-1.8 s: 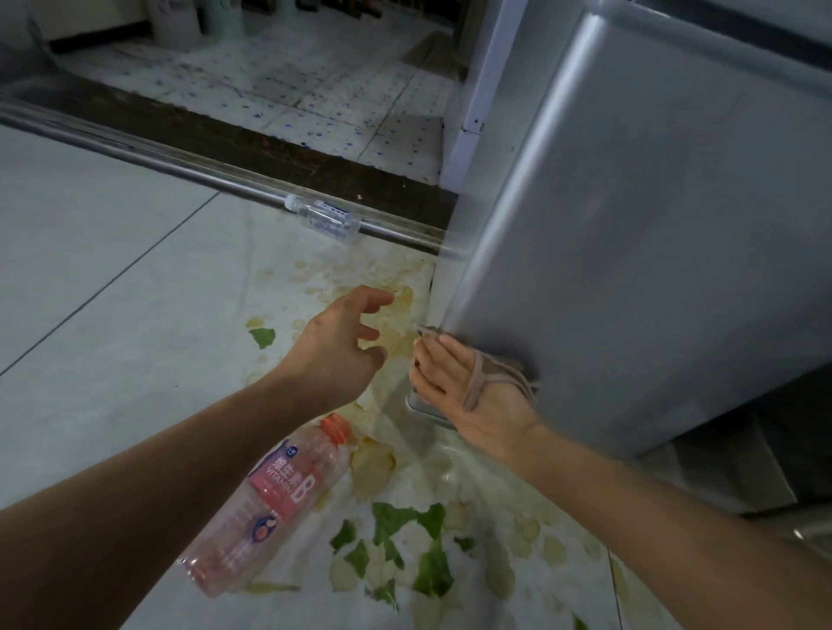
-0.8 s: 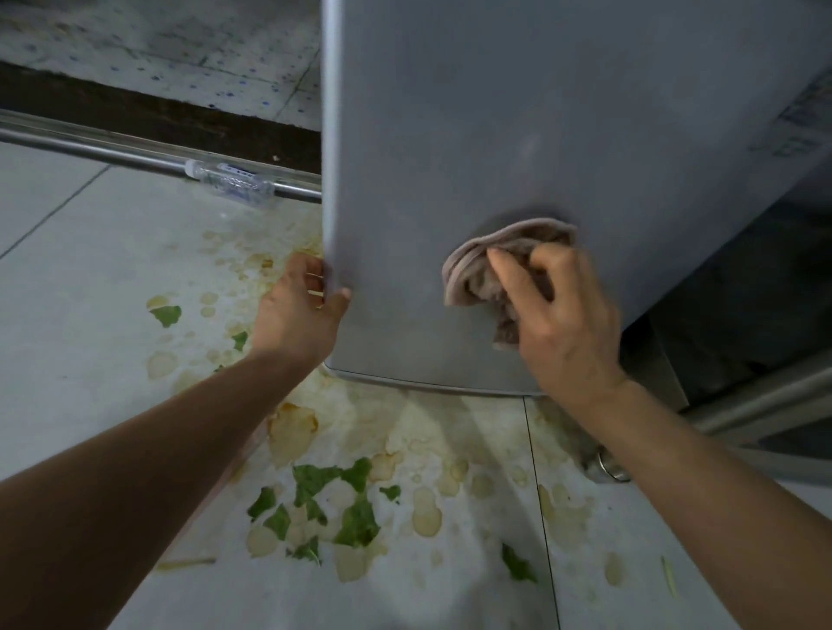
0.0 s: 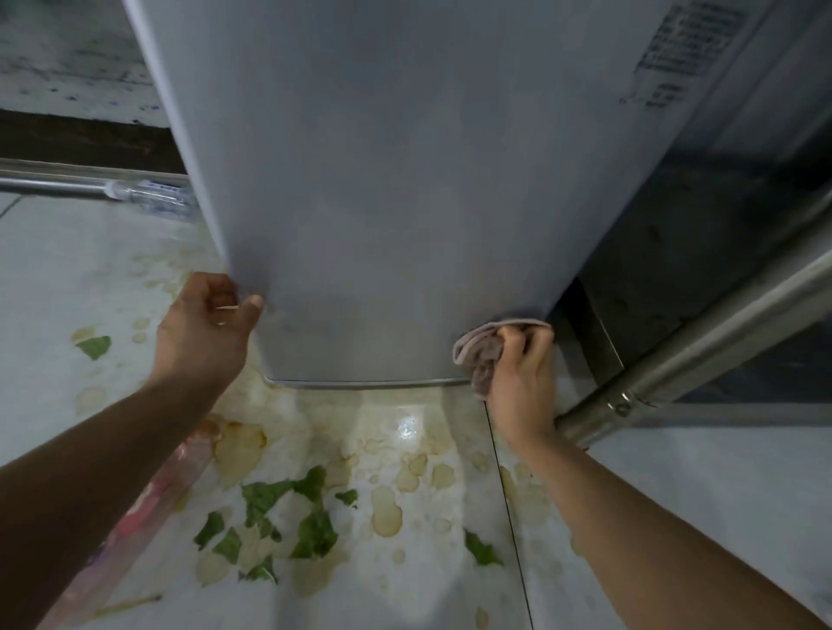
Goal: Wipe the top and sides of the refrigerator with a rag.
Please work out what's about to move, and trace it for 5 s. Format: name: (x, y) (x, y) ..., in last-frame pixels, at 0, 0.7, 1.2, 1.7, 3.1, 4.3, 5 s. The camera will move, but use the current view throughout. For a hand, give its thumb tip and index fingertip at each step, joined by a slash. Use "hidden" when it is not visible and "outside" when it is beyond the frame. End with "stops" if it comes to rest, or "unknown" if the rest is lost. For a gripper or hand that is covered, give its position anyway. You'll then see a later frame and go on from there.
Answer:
brown rag: (489, 347) (514, 356) (426, 353) (397, 359) (298, 359) (447, 374) (516, 386)
left hand: (257, 291)/(243, 288) (262, 317)/(250, 309) (257, 349)/(258, 324) (249, 374)/(265, 327) (183, 396)/(195, 354) (266, 343)/(259, 337) (332, 396)/(320, 367)
right hand: (493, 351)/(506, 325) (502, 372)/(524, 348) (409, 368)/(449, 337) (406, 366)/(435, 343) (287, 397)/(259, 371) (452, 396)/(416, 372) (528, 387)/(548, 356)

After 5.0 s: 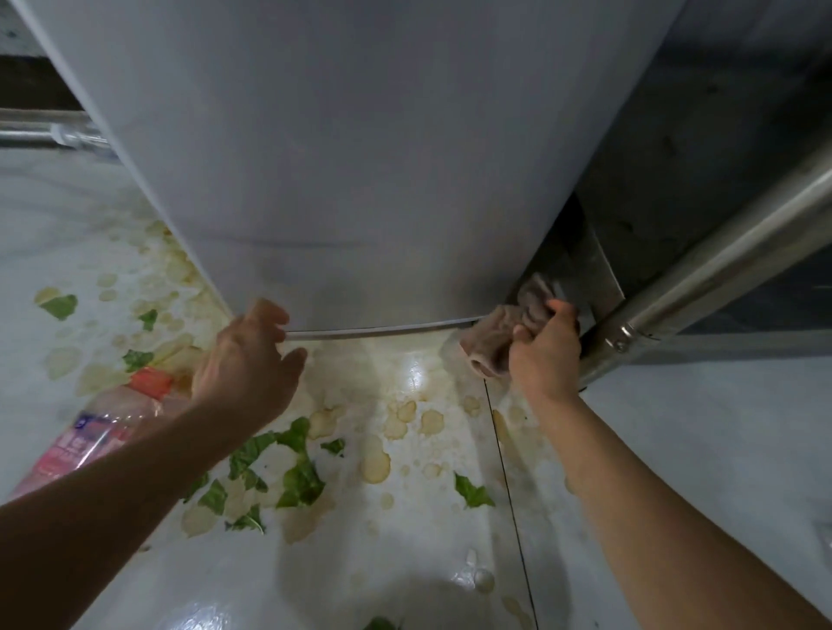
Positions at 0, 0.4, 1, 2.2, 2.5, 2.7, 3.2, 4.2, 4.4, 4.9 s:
brown rag: (508, 327) (481, 329) (580, 141) hidden hidden hidden outside hidden hidden hidden
left hand: (304, 346)/(290, 317) (389, 280)/(431, 253) (425, 131)/(470, 110) unknown
right hand: (521, 328)/(543, 294) (495, 320)/(498, 292) (604, 119)/(646, 57) unknown

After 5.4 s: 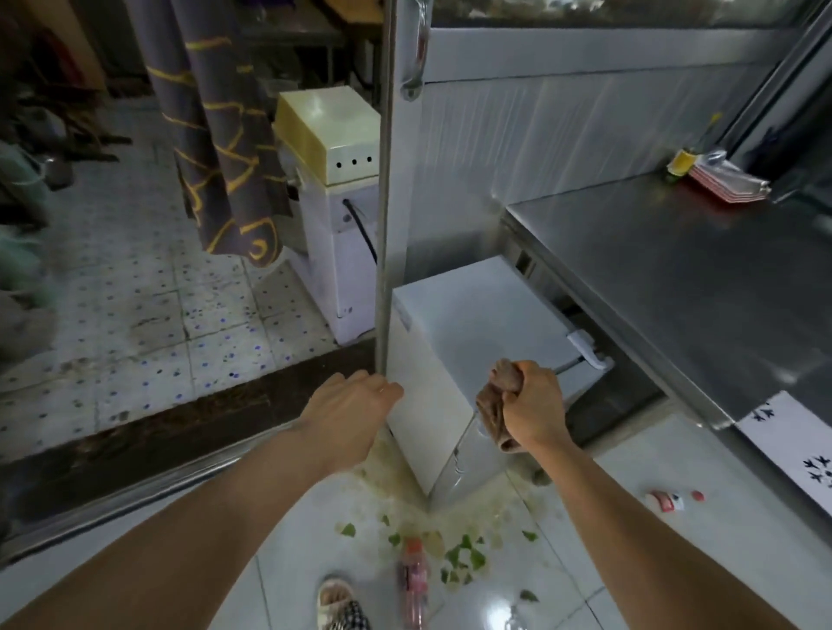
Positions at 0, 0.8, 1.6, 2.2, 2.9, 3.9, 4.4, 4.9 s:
brown rag: (499, 403) (472, 404) (490, 409) (460, 384) (428, 333) (403, 323) (419, 342) (446, 377)
left hand: (367, 418)/(400, 384) (386, 355)/(418, 352) (413, 352)/(436, 339) (425, 361)/(437, 337) (397, 324)/(404, 301) (371, 328)/(372, 301) (387, 352)/(394, 327) (403, 377)/(418, 357)
right hand: (515, 390)/(509, 376) (472, 408)/(477, 396) (475, 419)/(482, 417) (451, 381)/(458, 372) (416, 334)/(421, 324) (389, 344)/(392, 335) (407, 362)/(408, 340) (433, 388)/(436, 370)

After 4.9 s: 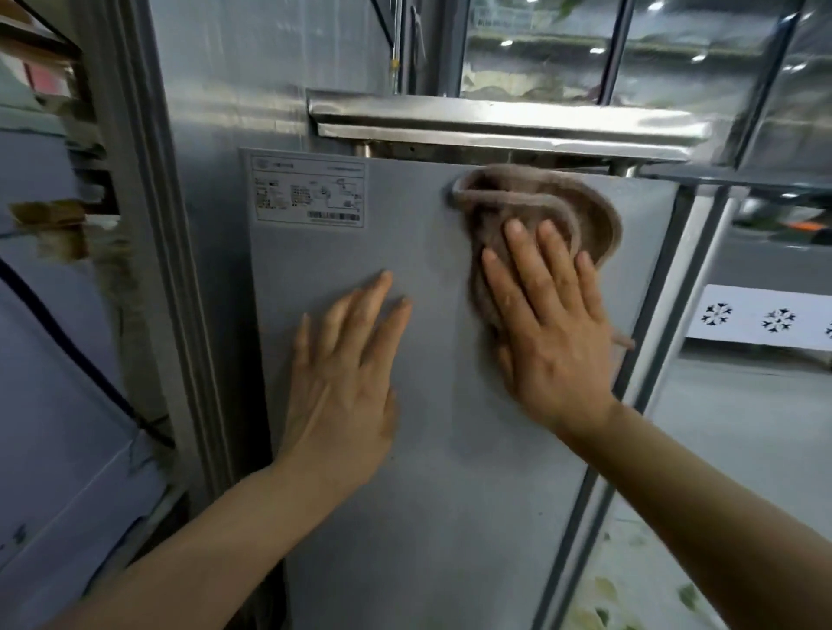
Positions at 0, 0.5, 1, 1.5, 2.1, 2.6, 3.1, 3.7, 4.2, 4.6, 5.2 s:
brown rag: (536, 223) (688, 198) (602, 455) (587, 397) (452, 385) (426, 310) (330, 316) (287, 320) (304, 522) (387, 444) (489, 462)
left hand: (384, 400)/(399, 305) (449, 411)/(486, 314) (438, 470)/(476, 381) (418, 477)/(462, 401) (319, 478)/(342, 392) (282, 505)/(292, 406) (235, 533)/(240, 449) (216, 557)/(210, 467) (217, 592)/(219, 504) (283, 550)/(288, 476) (369, 564)/(393, 476)
right hand: (493, 318)/(496, 244) (643, 269)/(684, 197) (586, 511)/(582, 453) (544, 461)/(554, 408) (438, 457)/(419, 406) (404, 382)/(394, 328) (337, 384)/(307, 333) (275, 379)/(256, 343) (335, 568)/(288, 544) (389, 506)/(357, 469) (487, 523)/(460, 483)

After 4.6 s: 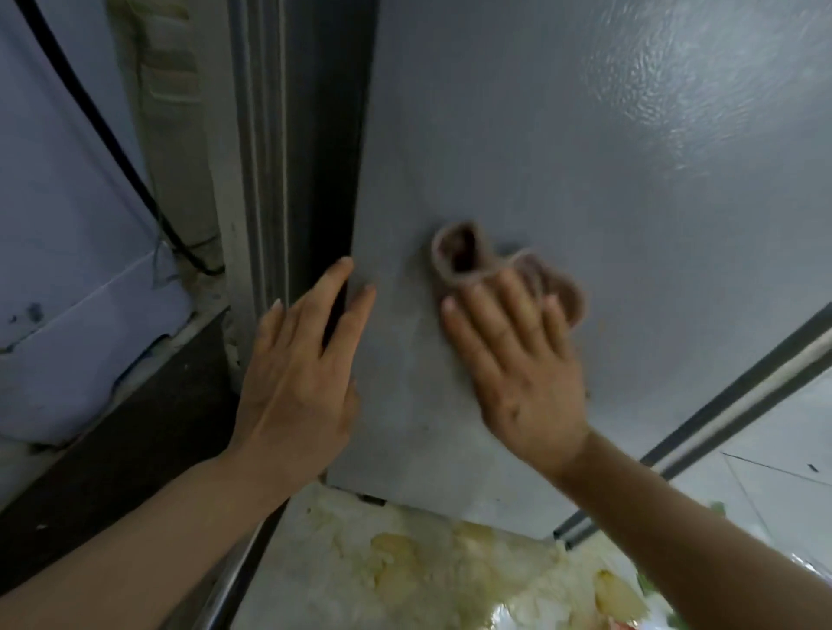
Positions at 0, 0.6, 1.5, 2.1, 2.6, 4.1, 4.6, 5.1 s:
brown rag: (501, 270) (632, 318) (642, 449) (551, 463) (536, 408) (326, 355) (334, 471) (382, 440)
left hand: (344, 374)/(362, 287) (447, 409)/(498, 313) (499, 420)/(579, 348) (443, 444)/(512, 391) (379, 446)/(438, 398) (271, 487)/(277, 406) (258, 513)/(268, 432) (335, 503)/(333, 416)
right hand: (484, 348)/(456, 293) (606, 390)/(587, 337) (621, 507)/(629, 452) (566, 515)/(538, 475) (536, 466)/(518, 426) (360, 408)/(328, 366) (334, 514)/(294, 489) (407, 487)/(369, 459)

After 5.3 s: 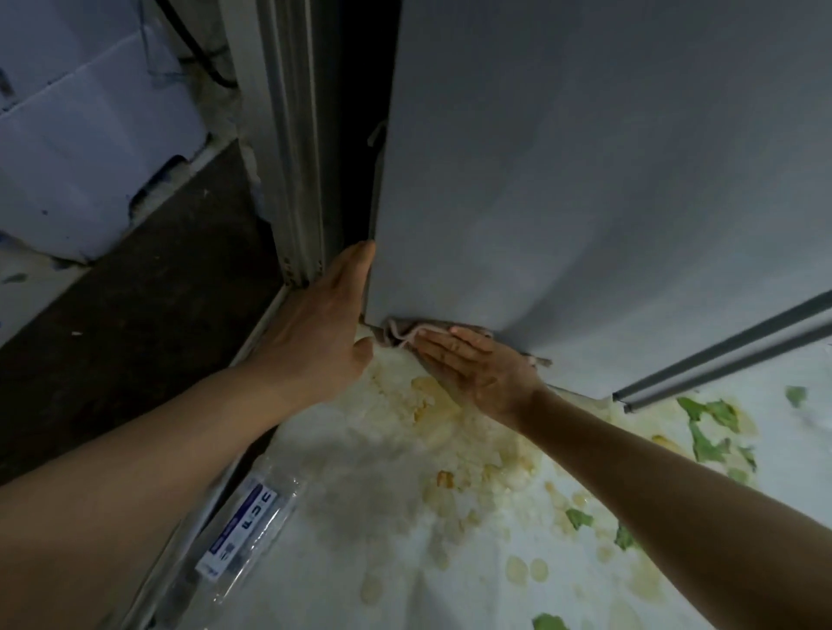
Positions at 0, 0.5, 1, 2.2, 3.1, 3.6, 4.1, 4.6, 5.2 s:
brown rag: (435, 333) (507, 326) (654, 285) outside (609, 413) (572, 408) (517, 389) (388, 343) (331, 316)
left hand: (377, 336)/(373, 233) (404, 341)/(464, 268) (450, 339)/(531, 281) (584, 300)/(695, 245) (486, 370)/(536, 337) (373, 377)/(400, 303) (360, 334)/(376, 235) (321, 327)/(343, 242) (295, 311)/(309, 218)
right hand: (464, 370)/(410, 346) (544, 366)/(490, 343) (676, 348)/(642, 298) outside (636, 417)/(654, 403) (598, 415)/(608, 408) (548, 384)/(563, 384) (408, 332)/(432, 335) (350, 304)/(369, 304)

